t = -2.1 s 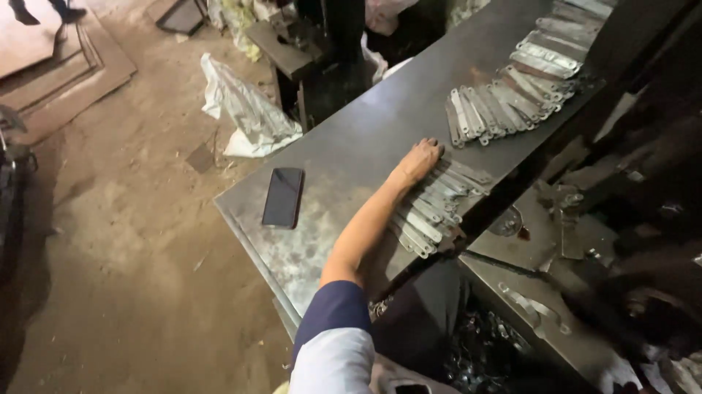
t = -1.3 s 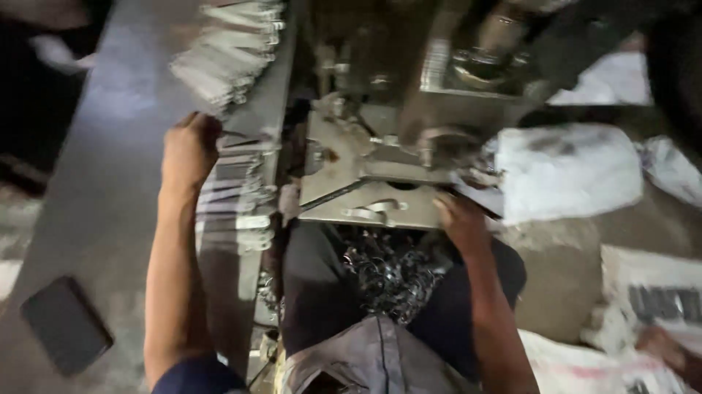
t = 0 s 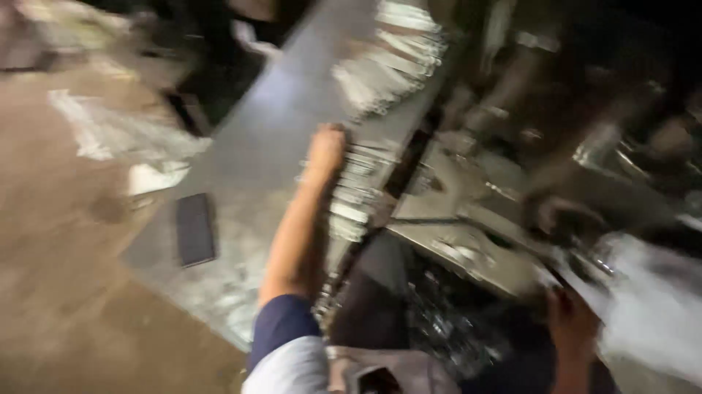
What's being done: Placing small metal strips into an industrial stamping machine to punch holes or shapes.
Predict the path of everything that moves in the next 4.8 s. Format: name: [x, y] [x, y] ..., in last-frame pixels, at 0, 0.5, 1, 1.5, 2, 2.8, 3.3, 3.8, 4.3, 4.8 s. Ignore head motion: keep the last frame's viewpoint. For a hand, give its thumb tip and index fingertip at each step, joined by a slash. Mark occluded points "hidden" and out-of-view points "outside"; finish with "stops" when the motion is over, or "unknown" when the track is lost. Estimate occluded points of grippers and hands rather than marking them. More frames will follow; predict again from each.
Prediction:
flat metal strip with end holes: hidden [367, 153] [508, 221] hidden hidden hidden hidden [496, 255] stops
flat metal strip with end holes: hidden hidden [386, 144] [386, 144] [377, 145] [377, 145] [515, 220] hidden hidden hidden
left hand: [343, 140]/[346, 136] [350, 153]/[353, 140] [498, 197]/[498, 193] [512, 207]/[517, 196] [351, 142]/[358, 136] [359, 134]/[363, 132] [492, 198]/[495, 194] [513, 197]/[517, 190] [337, 142]/[347, 126] [345, 142]/[341, 136]
right hand: [551, 287]/[558, 291] [543, 294]/[545, 290] [541, 259]/[557, 248] [593, 255]/[600, 251] [560, 296]/[564, 290] [546, 288]/[549, 283] [538, 251]/[533, 238] [582, 249]/[599, 241] [592, 296]/[587, 291] [569, 300]/[574, 299]

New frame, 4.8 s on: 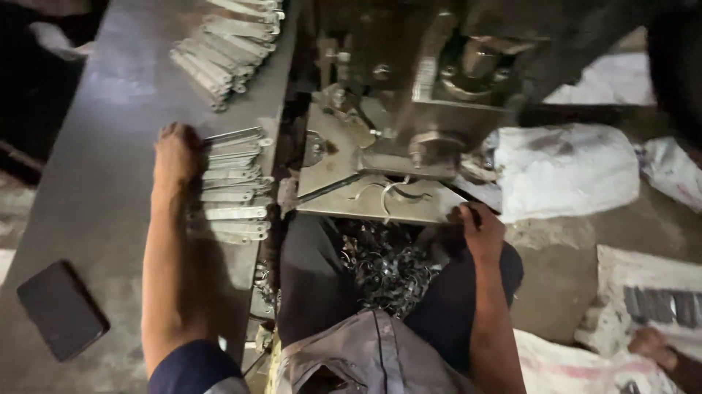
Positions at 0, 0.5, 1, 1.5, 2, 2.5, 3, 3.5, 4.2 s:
flat metal strip with end holes: [228, 135] [330, 155] [408, 139] hidden hidden hidden hidden hidden hidden
flat metal strip with end holes: hidden hidden hidden [217, 139] [231, 131] [347, 165] hidden hidden hidden
flat metal strip with end holes: hidden hidden hidden hidden hidden [228, 132] [228, 132] [228, 132] [266, 146]
left hand: [201, 142]/[192, 137] [310, 167]/[312, 151] [383, 139]/[387, 129] [290, 153]/[296, 135] [193, 138]/[195, 132] [325, 150]/[331, 136] [382, 146]/[383, 134] [210, 145]/[212, 130] [247, 145]/[254, 131]
right hand: [464, 208]/[468, 205] [421, 203]/[424, 189] [461, 163]/[458, 154] [478, 181]/[483, 178] [458, 201]/[461, 199] [406, 170]/[422, 154] [467, 156]/[467, 147] [467, 200]/[469, 194] [419, 196]/[427, 180]

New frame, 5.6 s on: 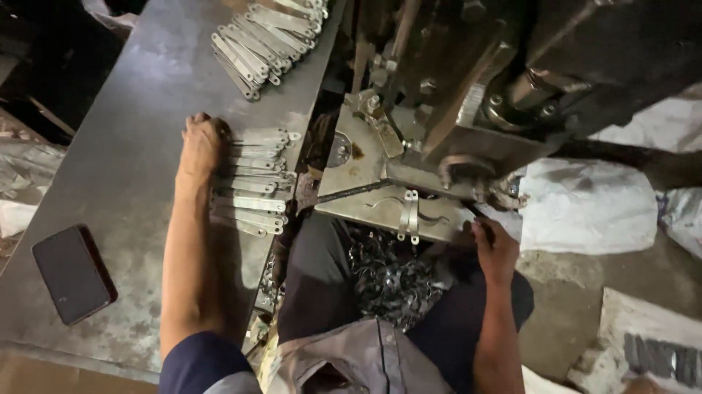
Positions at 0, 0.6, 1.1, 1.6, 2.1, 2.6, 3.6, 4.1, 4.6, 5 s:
flat metal strip with end holes: [254, 134] [245, 125] [429, 165] hidden hidden hidden hidden hidden hidden hidden
flat metal strip with end holes: hidden hidden [256, 133] [256, 133] [255, 139] [333, 148] hidden hidden hidden hidden
flat metal strip with end holes: hidden hidden hidden hidden hidden hidden hidden [260, 130] [398, 172] hidden
left hand: [211, 133]/[212, 128] [222, 122]/[229, 115] [405, 150]/[410, 144] [376, 159]/[387, 143] [215, 143]/[221, 137] [326, 152]/[331, 135] [262, 139]/[266, 126] [216, 122]/[221, 124] [381, 152]/[382, 141] [408, 148]/[411, 138]
right hand: [474, 225]/[478, 219] [454, 217]/[458, 207] [472, 189]/[464, 181] [497, 183]/[504, 171] [481, 226]/[485, 223] [431, 200]/[446, 179] [493, 214]/[496, 207] [476, 219]/[479, 216] [430, 183]/[436, 176] [474, 168]/[488, 157]

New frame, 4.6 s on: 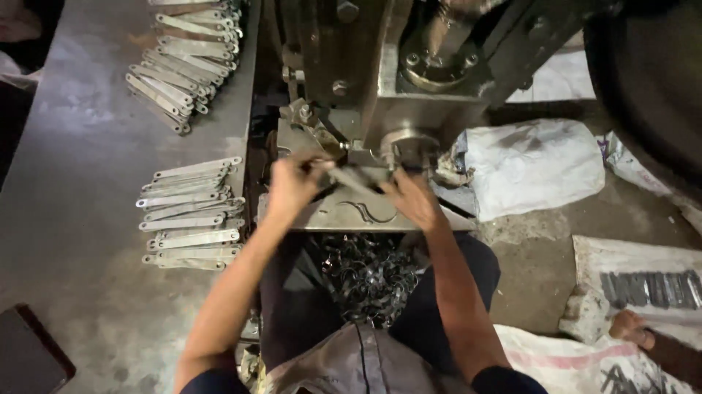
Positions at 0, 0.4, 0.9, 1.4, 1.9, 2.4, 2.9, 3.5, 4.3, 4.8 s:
flat metal strip with end holes: [197, 167] [197, 167] [197, 167] [203, 164] [363, 168] hidden hidden hidden hidden hidden
flat metal strip with end holes: hidden hidden hidden hidden [198, 167] [198, 167] [205, 163] [224, 168] hidden hidden
left hand: [328, 165]/[326, 155] [355, 156]/[356, 145] [214, 181]/[210, 158] [166, 171]/[172, 163] [341, 155]/[339, 151] [357, 153]/[355, 145] [173, 173]/[176, 160] [204, 183]/[210, 164] [356, 156]/[354, 147] [208, 176]/[210, 158]
right hand: [386, 184]/[391, 176] [426, 161]/[436, 148] [441, 203]/[446, 195] [421, 216]/[421, 211] [399, 186]/[394, 179] [437, 160]/[454, 147] [434, 205]/[438, 199] [415, 213]/[417, 207] [430, 161]/[438, 149] [452, 199]/[452, 196]

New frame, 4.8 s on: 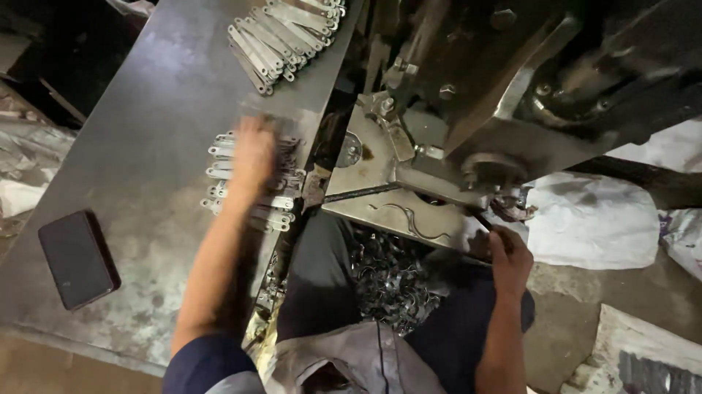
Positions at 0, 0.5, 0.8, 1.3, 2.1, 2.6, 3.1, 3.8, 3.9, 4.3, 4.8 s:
flat metal strip with end holes: [264, 135] [267, 134] [351, 155] hidden hidden hidden hidden hidden hidden hidden hidden
flat metal strip with end holes: hidden hidden [265, 131] [265, 131] [265, 138] [378, 173] hidden hidden hidden hidden hidden
flat metal strip with end holes: hidden hidden hidden hidden hidden hidden [260, 130] [260, 130] [260, 130] [260, 132] [368, 150]
left hand: [272, 141]/[278, 124] [230, 129]/[239, 121] [321, 150]/[340, 133] [426, 157]/[429, 151] [218, 131]/[222, 124] [348, 163]/[357, 147] [423, 156]/[433, 146] [226, 135]/[231, 117] [211, 134]/[217, 122] [214, 123]/[222, 117] [349, 144]/[361, 133]
right hand: [499, 230]/[500, 227] [476, 232]/[480, 228] [444, 203]/[462, 186] [488, 186]/[495, 183] [481, 233]/[489, 229] [442, 206]/[461, 185] [495, 178]/[500, 178] [495, 232]/[493, 228] [490, 231]/[490, 228] [477, 235]/[479, 229] [436, 191]/[445, 190]

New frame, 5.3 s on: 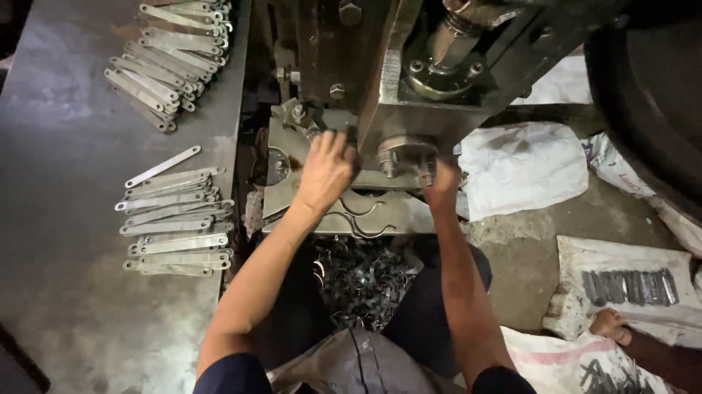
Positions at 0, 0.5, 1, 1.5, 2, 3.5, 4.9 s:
flat metal strip with end holes: [163, 166] [163, 166] [181, 162] [221, 182] [369, 156] hidden hidden
flat metal strip with end holes: hidden hidden hidden hidden [165, 176] [312, 183] hidden
left hand: [348, 158]/[350, 148] [266, 163]/[266, 151] [151, 172]/[145, 166] [220, 168]/[224, 159] [343, 152]/[346, 144] [298, 170]/[297, 159] [128, 190]/[130, 183]
right hand: [423, 168]/[430, 161] [421, 165]/[437, 146] [435, 217]/[436, 212] [402, 219]/[403, 208] [417, 176]/[409, 174] [375, 188]/[394, 182] [435, 209]/[438, 205]

